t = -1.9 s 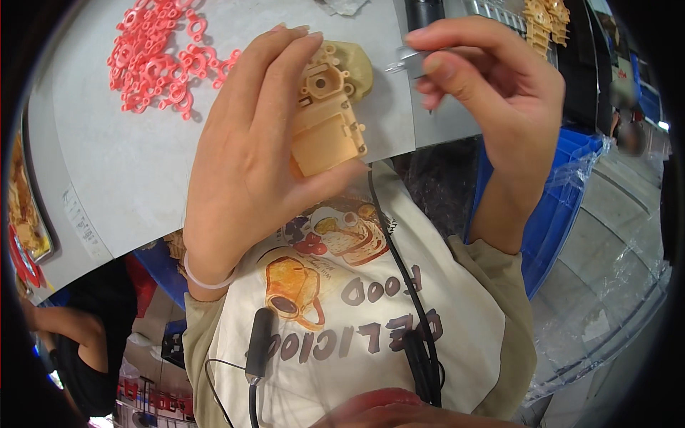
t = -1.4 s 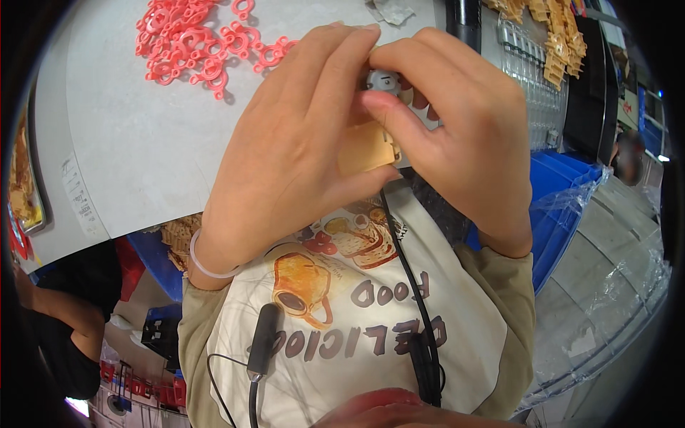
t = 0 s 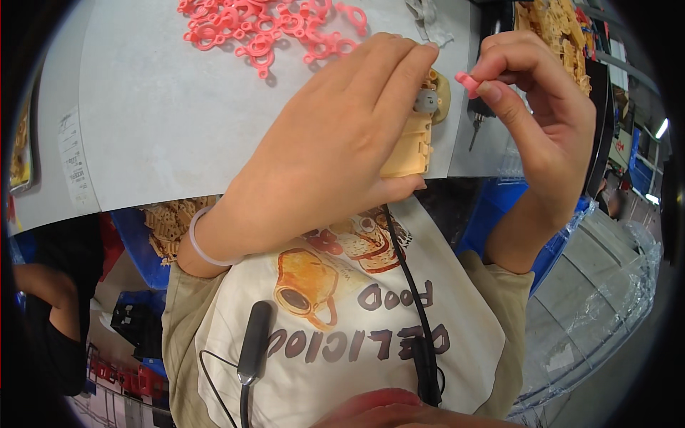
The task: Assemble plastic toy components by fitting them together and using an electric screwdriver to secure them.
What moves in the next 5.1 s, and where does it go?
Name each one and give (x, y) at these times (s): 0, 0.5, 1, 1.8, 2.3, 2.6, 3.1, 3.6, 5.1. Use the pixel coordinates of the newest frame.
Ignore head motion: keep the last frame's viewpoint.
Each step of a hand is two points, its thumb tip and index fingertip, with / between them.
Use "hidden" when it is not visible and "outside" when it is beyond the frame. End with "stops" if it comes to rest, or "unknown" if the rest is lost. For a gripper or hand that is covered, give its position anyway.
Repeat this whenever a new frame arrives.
tan plastic toy housing: (413, 137) (408, 139) (404, 144) (408, 152) (417, 159) (417, 160) (412, 166) (407, 165) (422, 155)
small grey motor: (426, 101) (420, 95) (412, 93) hidden hidden hidden hidden hidden hidden
pink plastic ring bracket: (468, 83) (418, 104) (412, 100) (407, 109) (421, 123) (421, 125) (416, 121) (414, 110) (428, 112)
black electric screwdriver: (495, 27) (495, 27) (495, 27) (613, 103) hidden hidden (619, 43) (598, 117) (572, 167)
left hand: (404, 169)/(442, 53) (404, 176)/(453, 56) (407, 180)/(453, 56) (394, 119)/(409, 98) (400, 132)/(421, 109) (400, 136)/(422, 111) (402, 133)/(420, 110) (402, 119)/(412, 98) (410, 116)/(432, 97)
right hand: (481, 88)/(481, 75) (422, 113)/(438, 90) (416, 115)/(433, 88) unknown

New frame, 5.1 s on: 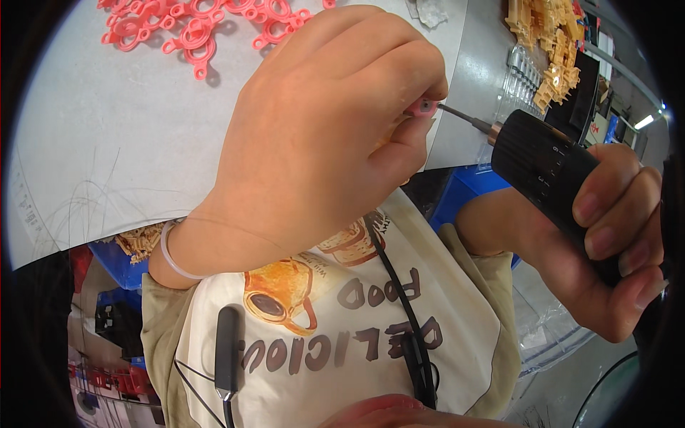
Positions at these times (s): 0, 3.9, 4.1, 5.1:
tan plastic toy housing: (412, 160) (392, 163) (389, 163) (388, 151)
pink plastic ring bracket: (423, 108) (403, 87) (402, 86) (412, 78)
black electric screwdriver: (573, 187) hidden hidden (601, 182)
left hand: (398, 108)/(431, 92) (406, 103)/(408, 69) (406, 103)/(407, 68) (402, 91)/(414, 54)

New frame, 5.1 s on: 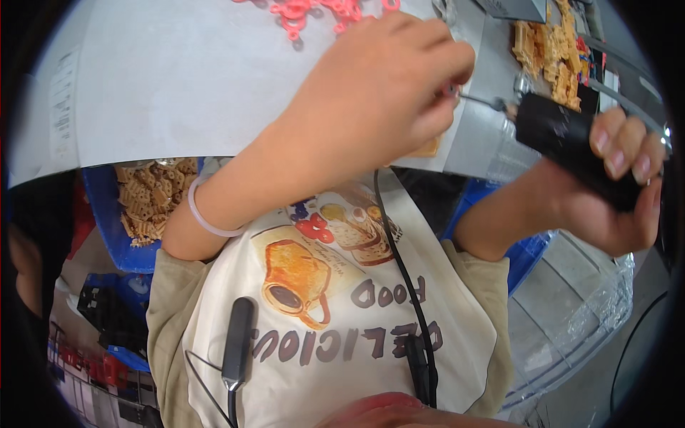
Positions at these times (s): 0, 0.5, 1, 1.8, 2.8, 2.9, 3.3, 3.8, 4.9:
tan plastic toy housing: (428, 144) outside hidden hidden hidden hidden hidden hidden hidden
black electric screwdriver: (583, 148) (608, 214) (599, 188) (502, 59) stops
tan plastic toy housing: hidden hidden hidden (518, 50) (348, 99) (351, 101) (340, 111) (354, 103) (389, 81)
right hand: (656, 211)/(642, 187) (626, 220)/(647, 177) (597, 168)/(619, 137) (531, 37)/(547, 19) (437, 83)/(455, 35) (478, 83)/(496, 49) (544, 150)/(551, 143) (513, 167)/(518, 167) (528, 114)/(534, 109)

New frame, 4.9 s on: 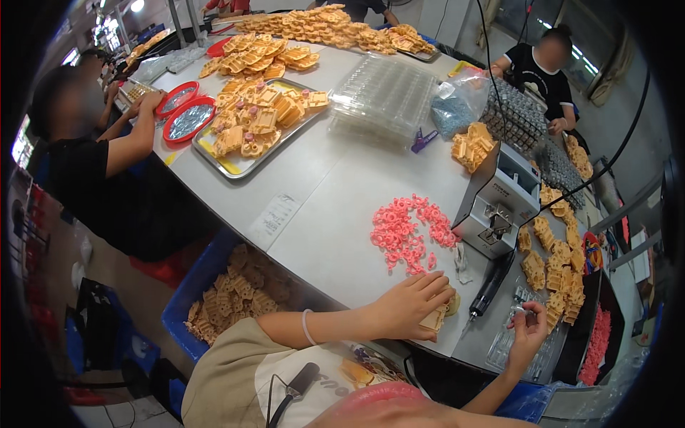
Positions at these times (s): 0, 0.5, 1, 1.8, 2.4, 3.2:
tan plastic toy housing: (436, 314) (435, 324) (426, 333) (430, 355) (430, 347) (426, 343)
small grey motor: (518, 311) (511, 318) (455, 292) (449, 300) (447, 302) hidden
right hand: (517, 311)/(521, 306) (507, 323)/(522, 309) (456, 298)/(467, 285) (450, 307)/(454, 297) (451, 252)/(458, 247) (452, 303)/(451, 291)

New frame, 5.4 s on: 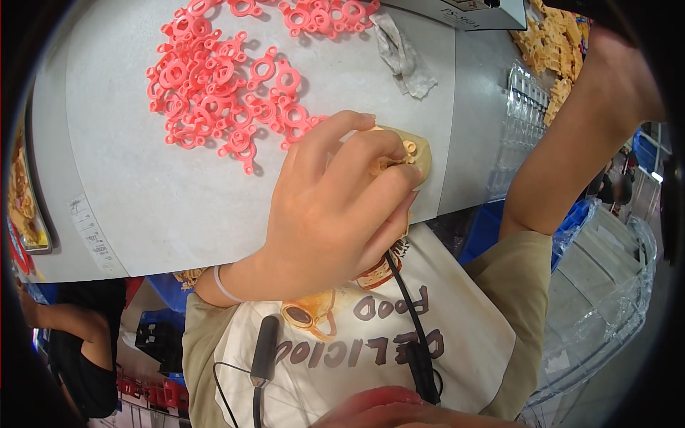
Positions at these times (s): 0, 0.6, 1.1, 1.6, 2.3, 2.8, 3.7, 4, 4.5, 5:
black electric screwdriver: hidden hidden hidden (610, 118) (560, 197) (552, 217) (546, 224) (546, 226) (566, 177) (543, 161)
tan plastic toy housing: (394, 177) (396, 177) (402, 176) (409, 193) (385, 202) (390, 201) (388, 203) (386, 205) (387, 203) (366, 197)
pink plastic ring bracket: hidden hidden (420, 175) (427, 169) (405, 174) (409, 175) (407, 177) (407, 177) (406, 179) (386, 168)
left hand: (395, 189)/(403, 179) (389, 189)/(405, 175) (391, 180)/(406, 166) (413, 170)/(420, 157) (393, 178)/(403, 168) (393, 183)/(403, 171) (399, 177)/(412, 168) (389, 180)/(402, 172) (398, 188)/(406, 175) (393, 180)/(388, 156)

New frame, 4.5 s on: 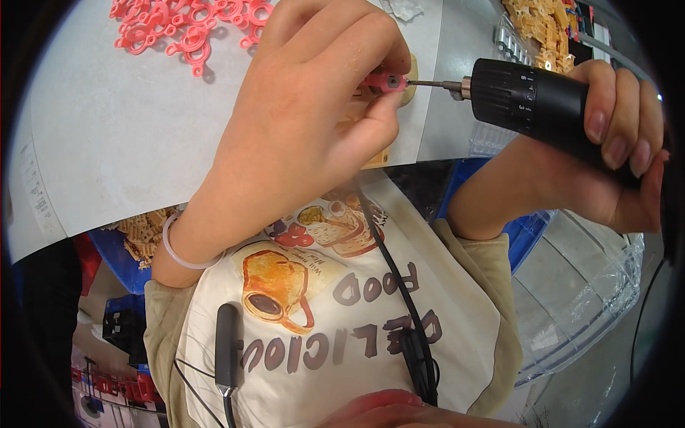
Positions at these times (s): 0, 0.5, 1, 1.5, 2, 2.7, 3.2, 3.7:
black electric screwdriver: (562, 110) (538, 84) (499, 28) (545, 151) (507, 299) (494, 300) (499, 292) (521, 274)
tan plastic toy housing: (362, 112) (335, 105) (323, 109) (335, 104) (362, 187) (316, 202) (294, 208) (299, 225)
pink plastic ring bracket: (386, 82) (361, 71) (354, 70) (362, 75) (366, 199) (340, 208) (323, 225) (321, 216)
left hand: (376, 97)/(387, 74) (369, 87)/(365, 56) (349, 80)/(337, 57) (356, 94)/(361, 65) (356, 203)/(365, 178) (326, 240)/(312, 217) (309, 256)/(292, 241) (312, 219)/(302, 196)
right hand: (650, 213)/(643, 196) (619, 171)/(611, 152) (607, 70)/(604, 64) (624, 224)/(634, 184) (547, 380)/(580, 353) (542, 392)/(578, 348) (565, 373)/(586, 319) (593, 343)/(604, 301)

